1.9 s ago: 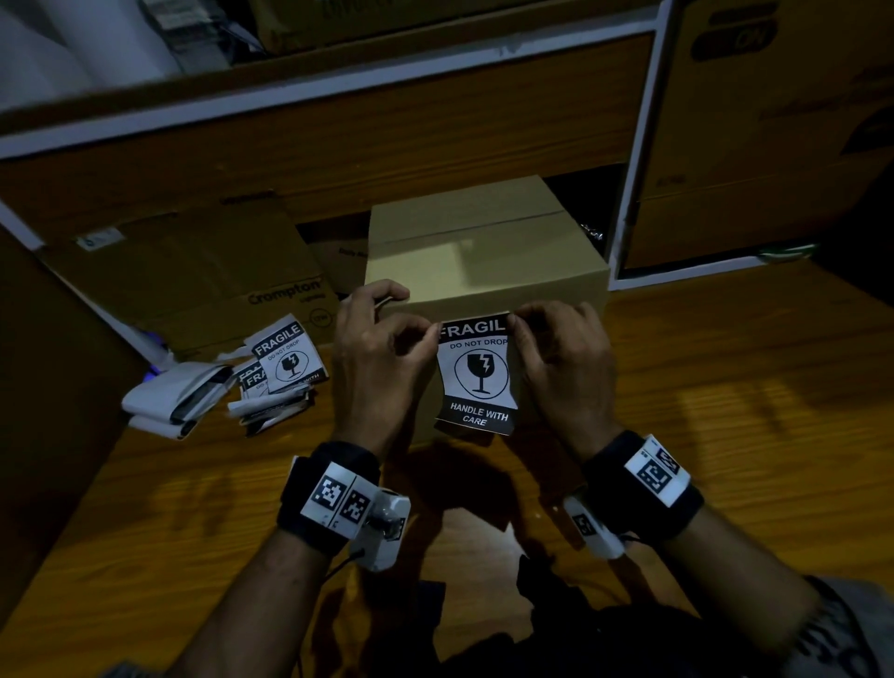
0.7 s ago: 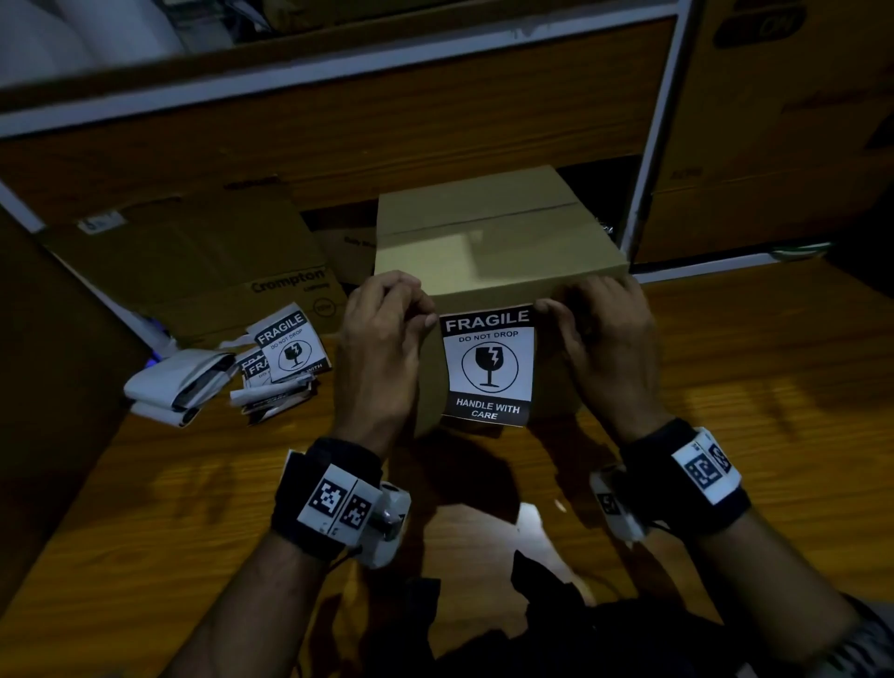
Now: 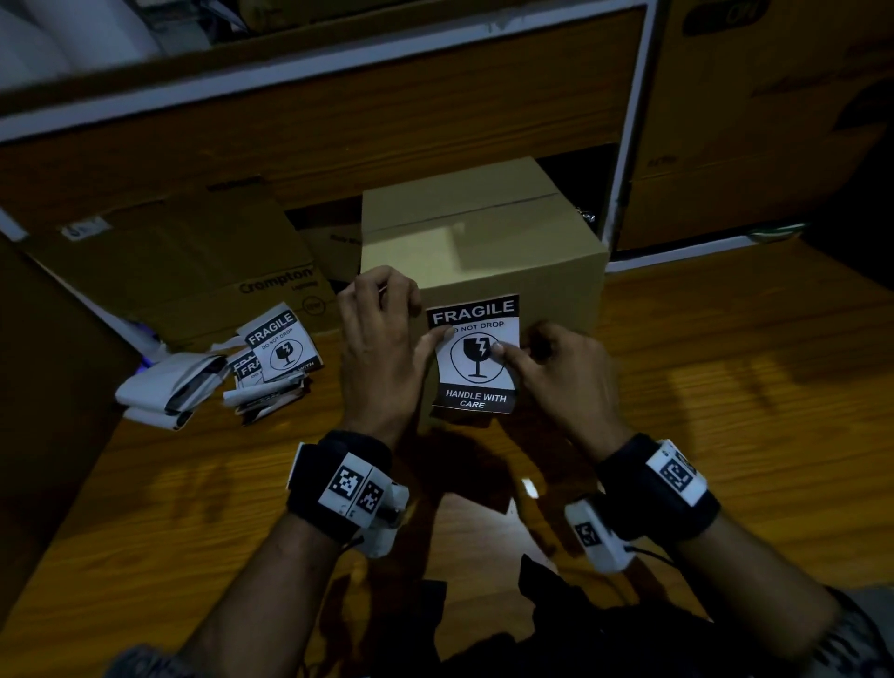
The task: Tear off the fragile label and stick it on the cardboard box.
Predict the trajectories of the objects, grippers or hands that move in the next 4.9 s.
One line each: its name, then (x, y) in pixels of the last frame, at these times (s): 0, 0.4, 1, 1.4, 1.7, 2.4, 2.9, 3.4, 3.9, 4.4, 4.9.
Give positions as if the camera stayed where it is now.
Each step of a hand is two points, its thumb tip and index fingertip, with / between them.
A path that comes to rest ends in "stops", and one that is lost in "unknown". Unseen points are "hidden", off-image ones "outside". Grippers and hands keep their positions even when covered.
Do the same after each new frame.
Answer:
fragile label: (475, 355) (472, 348) (476, 349) (474, 350) (472, 348) (474, 341) (469, 344) (468, 345) (459, 346) (478, 335) (459, 345)
left hand: (446, 335)/(412, 303) (446, 338)/(410, 303) (445, 339)/(410, 302) (445, 340)/(408, 299) (436, 347)/(408, 303) (424, 349)/(408, 304) (420, 347)/(408, 303) (420, 342)/(407, 303) (422, 307)/(406, 297) (419, 310)/(401, 303) (410, 310)/(401, 306)
right hand: (498, 344)/(525, 356) (512, 337)/(534, 365) (523, 339)/(541, 351) (494, 329)/(536, 328) (493, 373)/(523, 361) (468, 406)/(475, 380) (517, 383)/(544, 356) (502, 366)/(543, 332) (494, 295)/(535, 257) (447, 398)/(476, 372) (475, 303)/(525, 282)

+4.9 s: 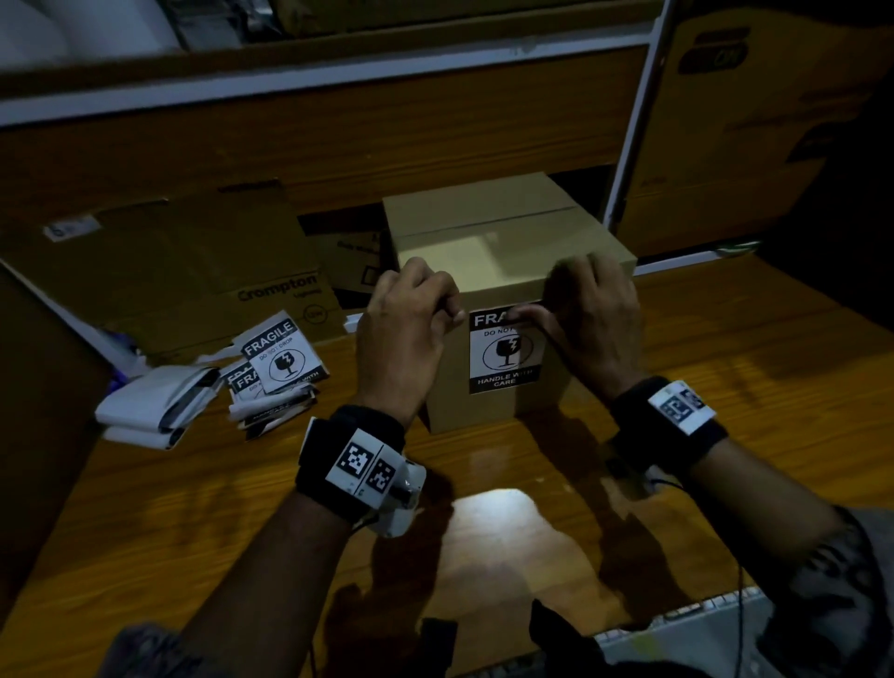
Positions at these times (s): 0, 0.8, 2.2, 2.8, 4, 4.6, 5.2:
left hand: (457, 315)/(452, 311) (477, 312)/(455, 306) (464, 318)/(450, 311) (471, 317)/(450, 311) (454, 317)/(451, 311) (469, 315)/(454, 308) (431, 277)/(448, 296)
right hand: (517, 308)/(563, 288) (542, 328)/(591, 266) (551, 384)/(575, 325) (551, 286)/(595, 286) (547, 303)/(593, 260) (571, 292)/(587, 260) (597, 235)/(598, 244)

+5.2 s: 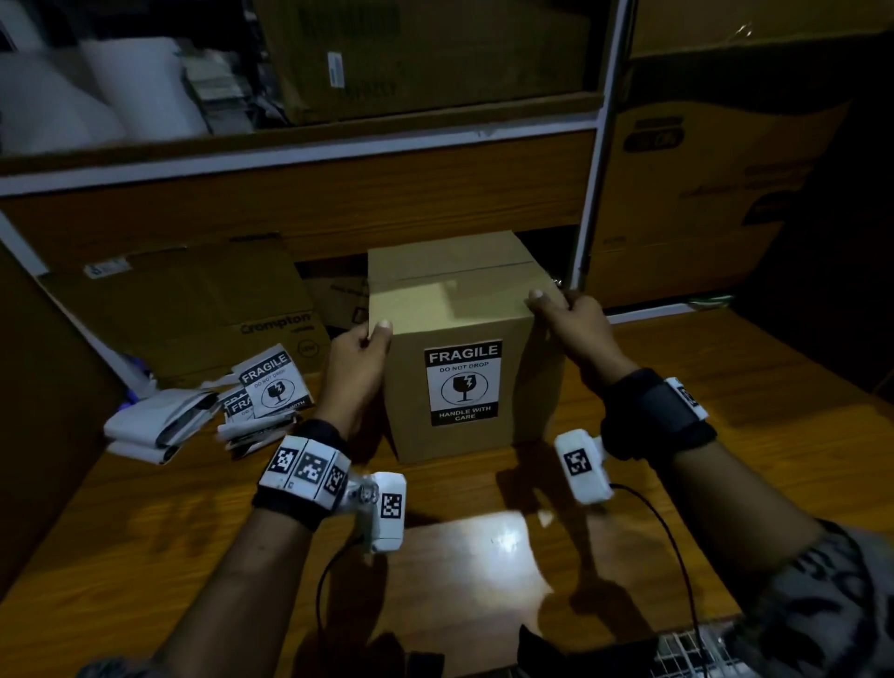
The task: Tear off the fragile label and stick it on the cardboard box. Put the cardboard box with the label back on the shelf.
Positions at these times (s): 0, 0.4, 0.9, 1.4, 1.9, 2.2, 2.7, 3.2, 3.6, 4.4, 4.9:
fragile label: (464, 383) (530, 363) (620, 352) (529, 363) (517, 370) stops
brown cardboard box: (464, 340) (529, 345) (612, 321) (527, 322) (516, 331) (517, 333) (533, 325) stops
left hand: (383, 317)/(401, 333) (447, 275)/(459, 292) (546, 283)/(557, 292) (454, 299)/(459, 305) (438, 310)/(442, 304) (445, 312)/(418, 296) (481, 357)/(459, 317) (591, 365)/(573, 337) outside outside outside
right hand: (533, 286)/(543, 293) (625, 251)/(628, 260) (703, 263)/(708, 260) (597, 279)/(601, 274) (593, 279)/(595, 278) (572, 306)/(600, 271) (560, 330)/(577, 301) (766, 365)/(760, 353) outside outside outside

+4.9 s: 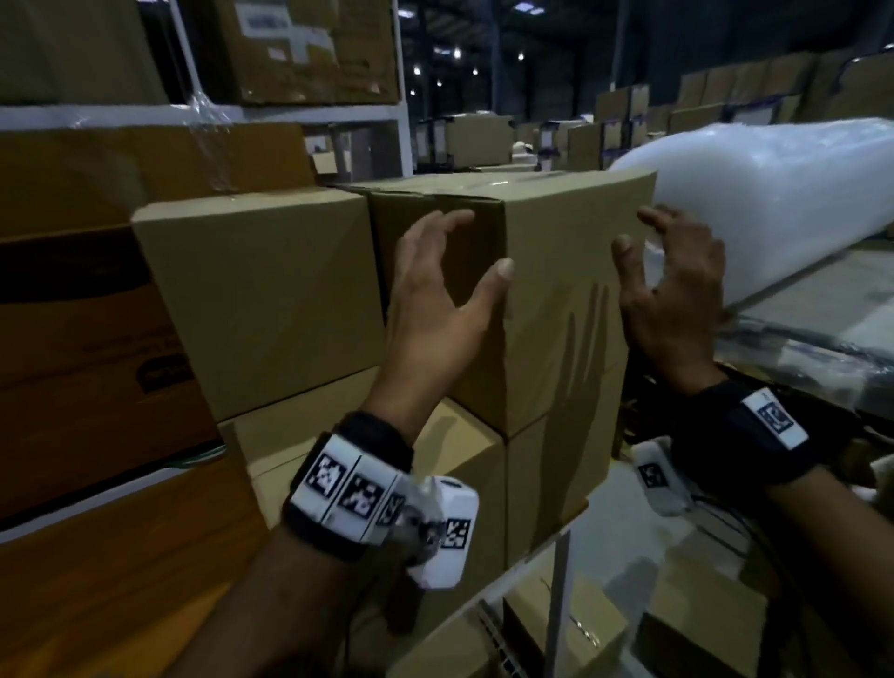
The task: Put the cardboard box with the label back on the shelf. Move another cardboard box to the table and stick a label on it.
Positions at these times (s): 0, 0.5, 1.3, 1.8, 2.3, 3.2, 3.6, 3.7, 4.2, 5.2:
brown cardboard box: (517, 287) (522, 291) (520, 284) (345, 270) hidden outside outside outside outside outside
left hand: (498, 271)/(469, 222) (510, 182)/(458, 204) (443, 164)/(420, 199) (35, 93)/(91, 165) unknown
right hand: (619, 247)/(635, 224) (625, 152)/(611, 184) (638, 131)/(602, 162) (515, 37)/(474, 83) unknown

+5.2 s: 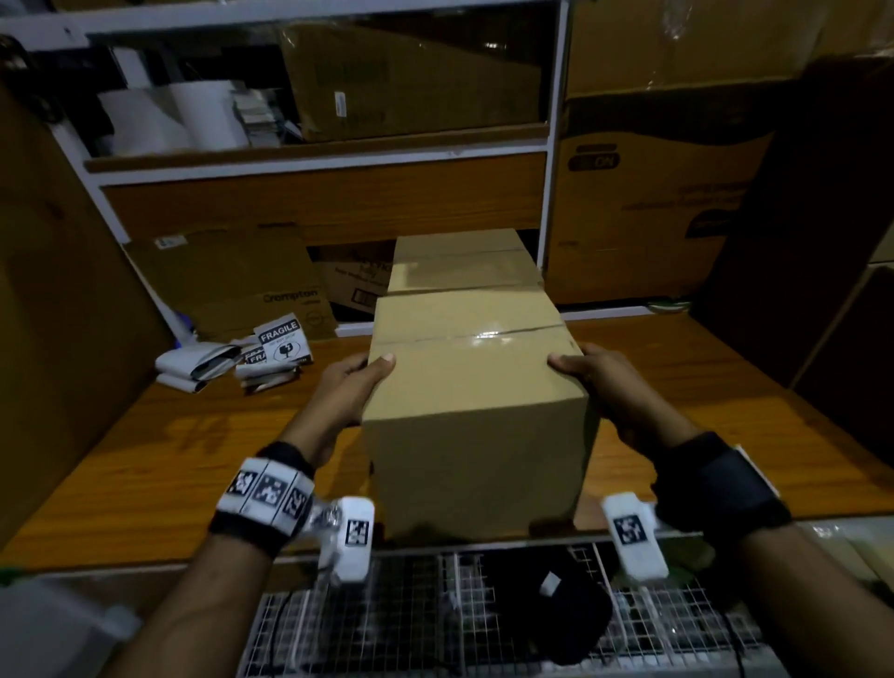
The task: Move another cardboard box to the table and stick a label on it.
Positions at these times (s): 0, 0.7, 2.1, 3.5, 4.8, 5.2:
brown cardboard box: (478, 408) (475, 402) (361, 350) (470, 404) (336, 348) (355, 345)
left hand: (393, 354)/(402, 357) (382, 369)/(385, 346) (280, 320)/(288, 314) (394, 336)/(396, 314) (253, 307)/(250, 287) (233, 302)/(242, 297)
right hand: (546, 353)/(549, 345) (558, 350)/(568, 331) (310, 402)/(305, 398) (550, 365)/(572, 342) (339, 349)/(364, 317) (355, 338)/(370, 315)

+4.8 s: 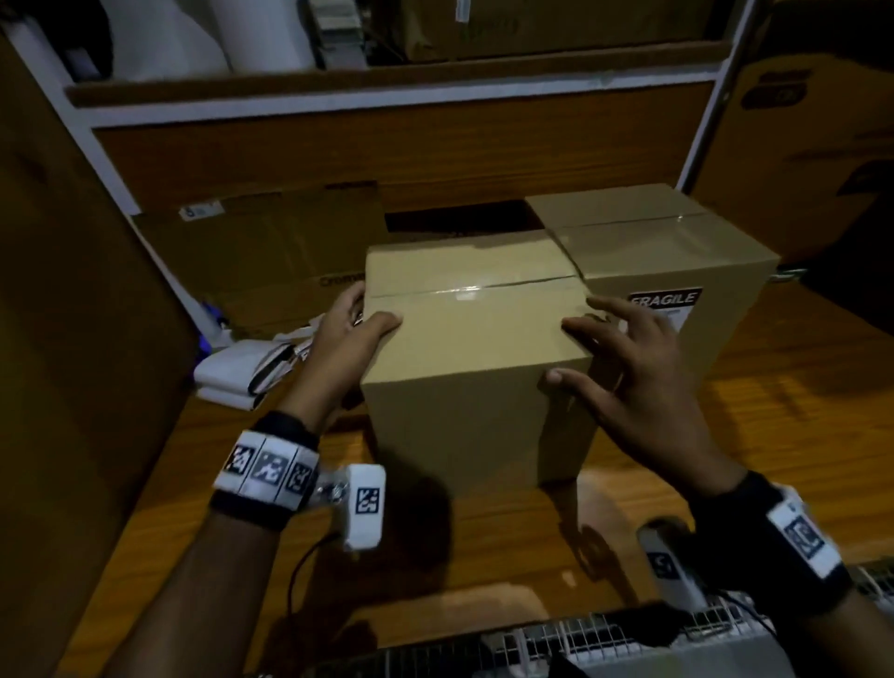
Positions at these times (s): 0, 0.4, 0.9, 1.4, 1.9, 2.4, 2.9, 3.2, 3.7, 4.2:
brown cardboard box: (478, 356) (493, 350) (513, 347) stops
fragile label: (350, 335) (350, 335) (343, 333) (351, 339) (298, 303) (311, 316) (451, 401) (493, 438) (468, 422) (412, 368)
left hand: (393, 313)/(368, 281) (339, 301)/(341, 292) (323, 333)/(324, 324) (321, 339)/(326, 336) (281, 287)/(287, 280) (231, 248)/(243, 230) (307, 309)/(310, 280) (362, 322)/(351, 293) (430, 256)/(434, 265) (362, 204)/(373, 242)
right hand: (557, 377)/(566, 324) (560, 355)/(566, 319) (355, 397)/(361, 378) (372, 378)/(383, 350) (400, 391)/(413, 348) (402, 303)/(422, 232) (483, 295)/(498, 244) (528, 329)/(533, 277) (485, 277)/(485, 229) (465, 308)/(470, 255)

